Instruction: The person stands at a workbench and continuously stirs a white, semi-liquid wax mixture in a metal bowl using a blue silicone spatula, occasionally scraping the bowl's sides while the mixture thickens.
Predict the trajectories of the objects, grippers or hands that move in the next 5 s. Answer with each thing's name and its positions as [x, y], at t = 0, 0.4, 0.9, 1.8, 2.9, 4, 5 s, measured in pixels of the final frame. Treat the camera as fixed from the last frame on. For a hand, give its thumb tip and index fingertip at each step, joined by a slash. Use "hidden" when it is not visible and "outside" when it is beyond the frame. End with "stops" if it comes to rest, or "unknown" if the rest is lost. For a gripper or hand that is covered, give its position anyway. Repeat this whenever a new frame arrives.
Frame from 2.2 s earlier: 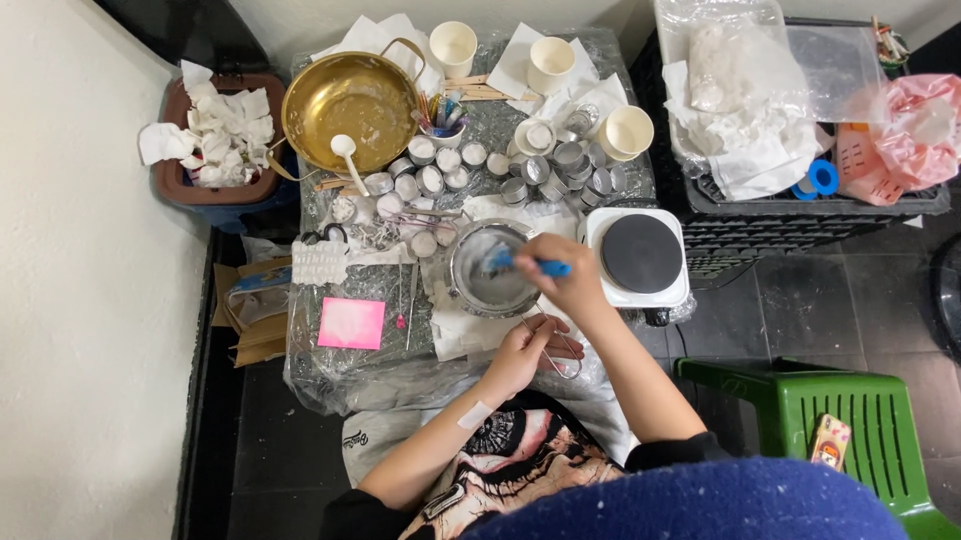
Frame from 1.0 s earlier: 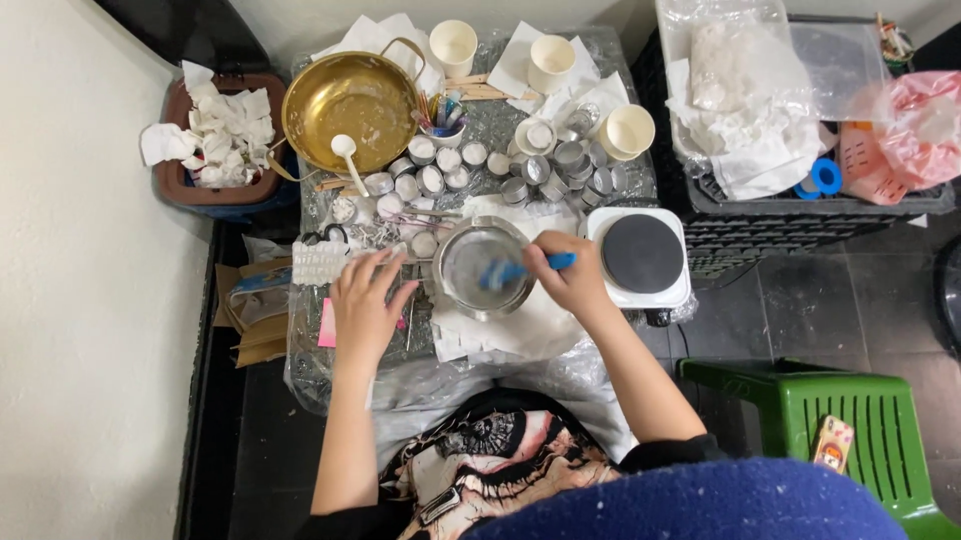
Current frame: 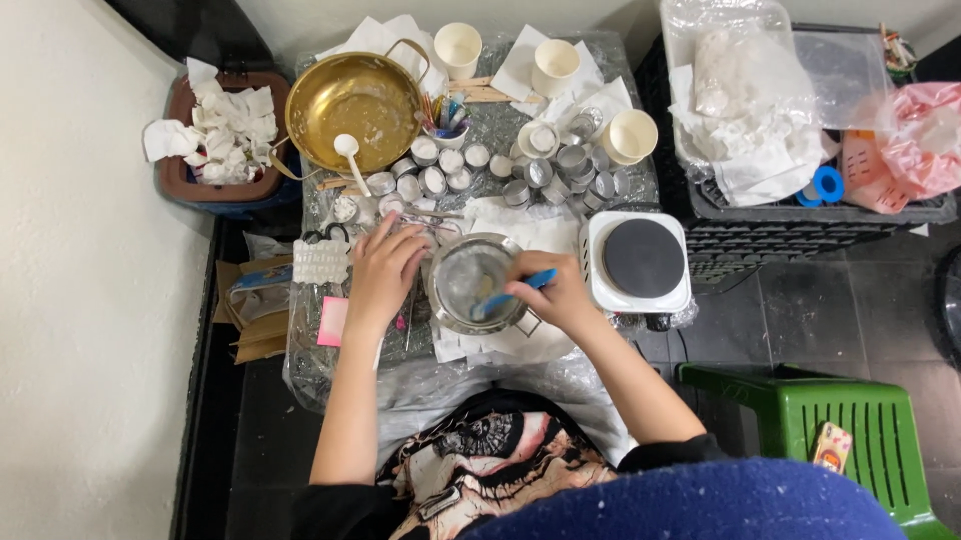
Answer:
blue silicone spatula: [515, 291] [529, 287] [531, 293] [535, 279] [528, 259] [525, 279] [528, 276]
steel melting bowl with wire handle: [478, 283] [486, 285] [495, 276] [498, 267] stops
left hand: [422, 252]/[423, 244] [425, 262]/[423, 253] [431, 284]/[426, 275] [448, 303]/[430, 275] [458, 313]/[447, 283] [467, 321]/[451, 298] [505, 365]/[480, 315]
right hand: [502, 289]/[516, 286] [524, 274]/[531, 280] [522, 282]/[530, 287] [530, 263]/[538, 272] [520, 244]/[532, 250] [511, 275]/[524, 273] [517, 275]/[526, 273]

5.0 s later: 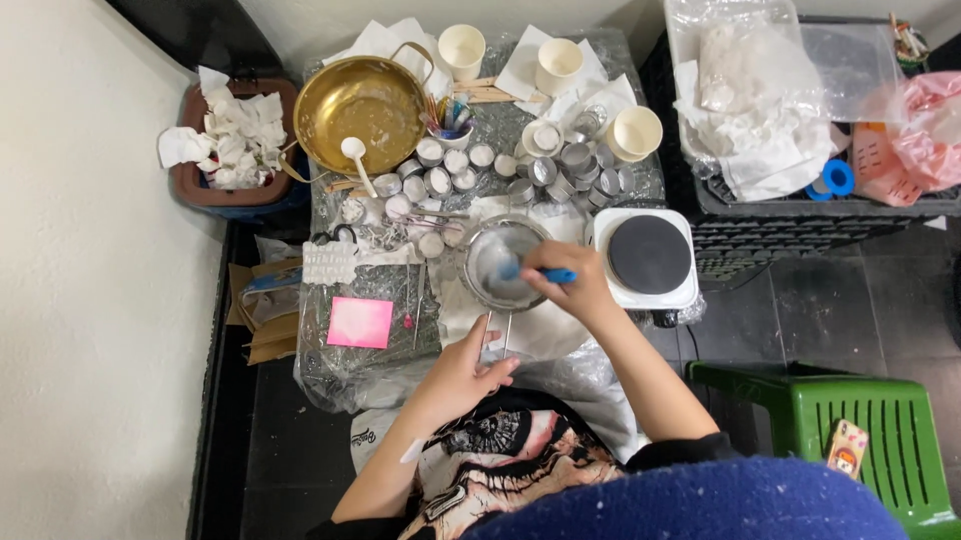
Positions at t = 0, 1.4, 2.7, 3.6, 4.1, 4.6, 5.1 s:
blue silicone spatula: [533, 273] [548, 299] [568, 311] [558, 283] [540, 297] [529, 286] [550, 267]
left hand: [511, 362]/[486, 313] [475, 325]/[461, 312] [474, 327]/[457, 310] [475, 329]/[457, 315] [474, 329]/[456, 314] [472, 332]/[455, 310] [474, 335]/[460, 307]
right hand: [522, 273]/[531, 270] [550, 322]/[542, 305] [586, 337]/[579, 328] [596, 290]/[582, 289] [549, 321]/[550, 318] [539, 297]/[534, 293] [557, 267]/[551, 271]

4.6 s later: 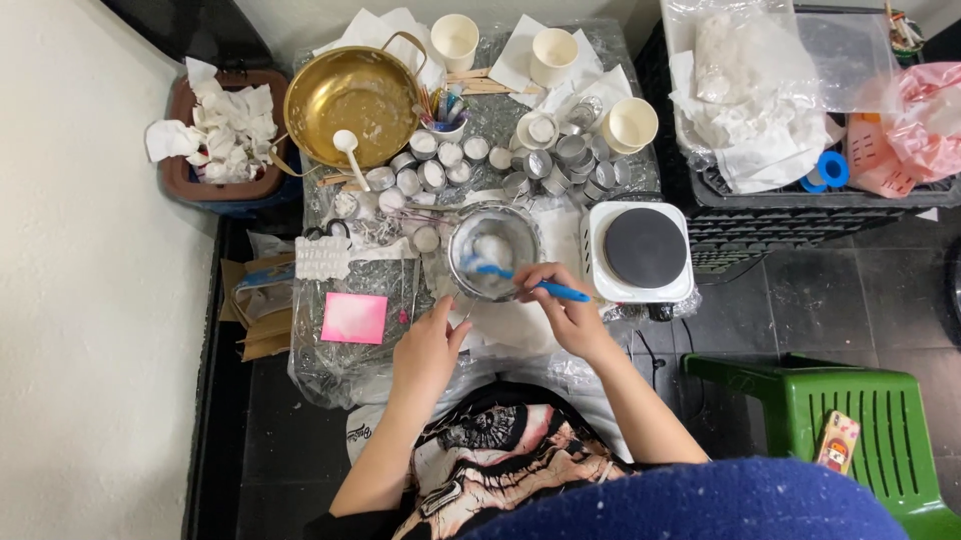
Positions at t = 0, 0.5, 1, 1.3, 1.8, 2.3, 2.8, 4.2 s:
blue silicone spatula: [526, 279] [547, 260] [556, 259] [534, 256] [525, 258] [514, 252] [519, 244] [551, 266]
left hand: [468, 325]/[452, 303] [470, 328]/[456, 300] [462, 328]/[448, 293] [456, 320]/[437, 292] [468, 321]/[451, 287] [466, 322]/[451, 290] [466, 324]/[453, 293] [511, 327]/[489, 322]
right hand: [536, 290]/[530, 286] [554, 260]/[548, 264] [562, 247]/[557, 255] [535, 255]/[535, 262] [522, 257]/[526, 261] [513, 247]/[516, 252] [513, 233]/[521, 238] [542, 269]/[558, 263]

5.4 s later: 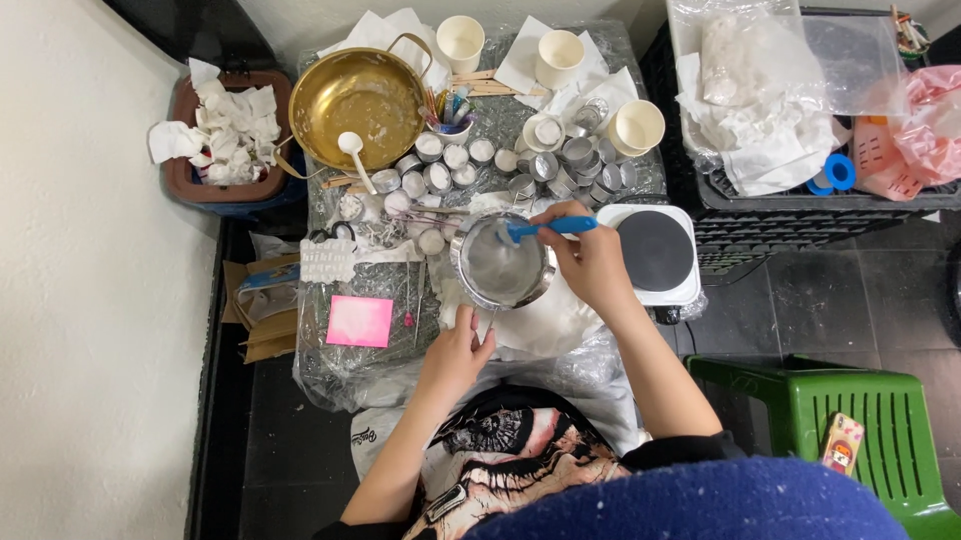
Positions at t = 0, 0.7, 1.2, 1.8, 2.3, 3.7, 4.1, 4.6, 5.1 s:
blue silicone spatula: [544, 228] [511, 258] [546, 240] [554, 254] [560, 290] [541, 268] [548, 273] [549, 266] [560, 272]
right hand: [543, 229]/[541, 221] [516, 274]/[511, 265] [547, 249]/[549, 244] [552, 267]/[550, 253] [562, 278]/[561, 283] [540, 276]/[542, 281] [556, 269]/[552, 283] [549, 259]/[548, 271] [555, 273]/[558, 269]

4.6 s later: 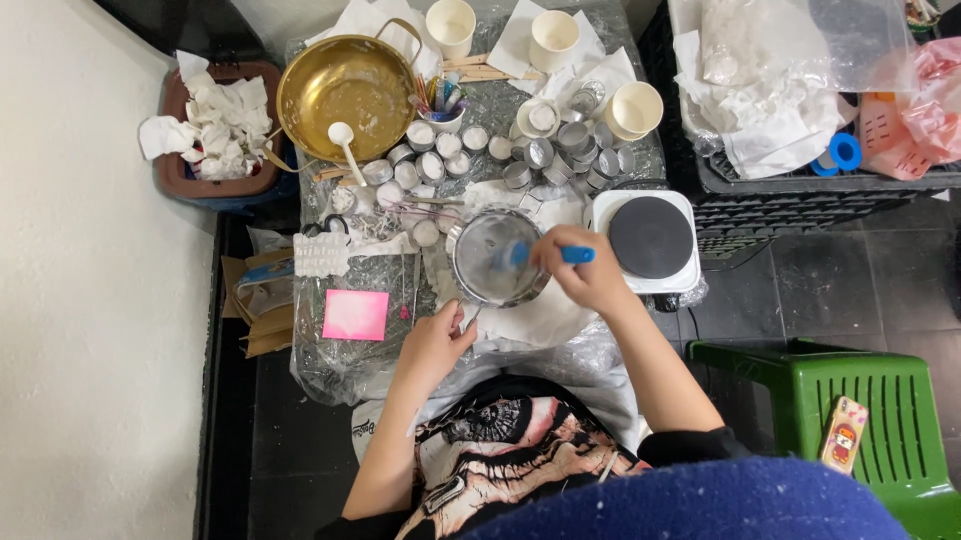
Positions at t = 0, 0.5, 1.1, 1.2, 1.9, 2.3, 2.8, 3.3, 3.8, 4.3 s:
blue silicone spatula: [545, 255] [556, 261] [576, 279] [580, 284] [545, 282] [574, 272] [569, 281] [537, 300] [554, 248] [580, 267]
right hand: [545, 248]/[544, 260] [551, 262]/[554, 258] [606, 280]/[596, 282] [609, 288]/[599, 288] [550, 287]/[545, 289] [579, 269]/[570, 269] [612, 278]/[593, 283] [545, 317]/[545, 316] [565, 246]/[555, 250] [586, 260]/[577, 260]

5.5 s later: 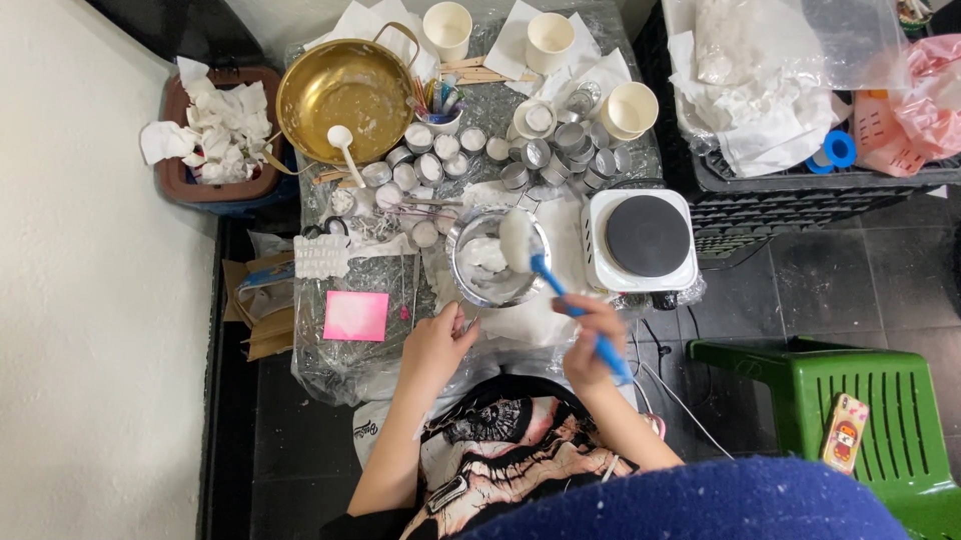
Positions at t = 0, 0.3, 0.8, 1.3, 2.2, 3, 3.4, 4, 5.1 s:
blue silicone spatula: [568, 301] [538, 291] [542, 292] [563, 307] [577, 245] [572, 263] [541, 292] [537, 294] [554, 263]
right hand: [587, 328]/[583, 319] [544, 302]/[543, 301] [570, 286]/[559, 291] [579, 332]/[580, 320] [583, 240]/[576, 244] [579, 253]/[570, 256] [570, 289]/[556, 291] [542, 302]/[538, 303] [555, 262]/[550, 261]

